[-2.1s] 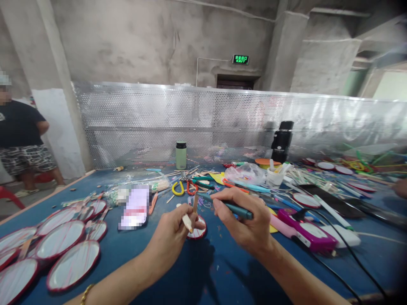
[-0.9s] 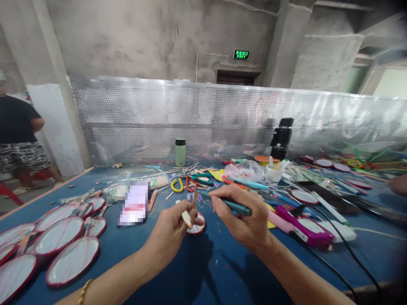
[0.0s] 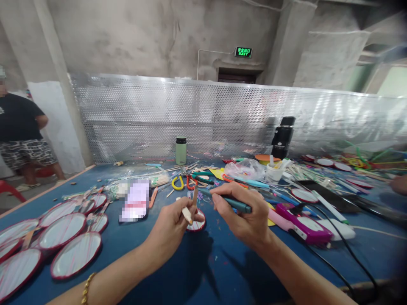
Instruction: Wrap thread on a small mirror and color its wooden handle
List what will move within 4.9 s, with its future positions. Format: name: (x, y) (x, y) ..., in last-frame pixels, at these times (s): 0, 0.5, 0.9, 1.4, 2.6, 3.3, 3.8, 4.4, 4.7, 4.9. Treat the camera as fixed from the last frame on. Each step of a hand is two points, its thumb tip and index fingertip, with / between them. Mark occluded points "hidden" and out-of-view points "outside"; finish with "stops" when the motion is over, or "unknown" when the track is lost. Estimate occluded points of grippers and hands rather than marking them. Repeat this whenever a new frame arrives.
teal marker pen: (230, 202) (231, 201) (246, 210) (257, 233) (243, 244) (242, 245) (245, 247) (241, 247) stops
flat wooden handle stick: (195, 199) (192, 196) (197, 210) (199, 255) (200, 254) (201, 254) (202, 255) stops
bundle of pale wooden sticks: (188, 215) (185, 210) (189, 222) (186, 274) (191, 272) (192, 271) (193, 272) (194, 273) stops
left hand: (197, 207)/(198, 219) (195, 203)/(193, 215) (205, 215)/(200, 231) (212, 257)/(209, 272) (209, 258)/(206, 274) (208, 257)/(206, 274) (209, 258)/(207, 276) (210, 258)/(207, 279) (211, 260)/(209, 280) (211, 259)/(208, 283)
right hand: (216, 197)/(211, 197) (218, 197)/(212, 198) (233, 206)/(225, 206) (243, 229)/(237, 219) (230, 239)/(225, 236) (229, 240)/(224, 236) (230, 240)/(224, 235) (227, 241)/(220, 237) stops

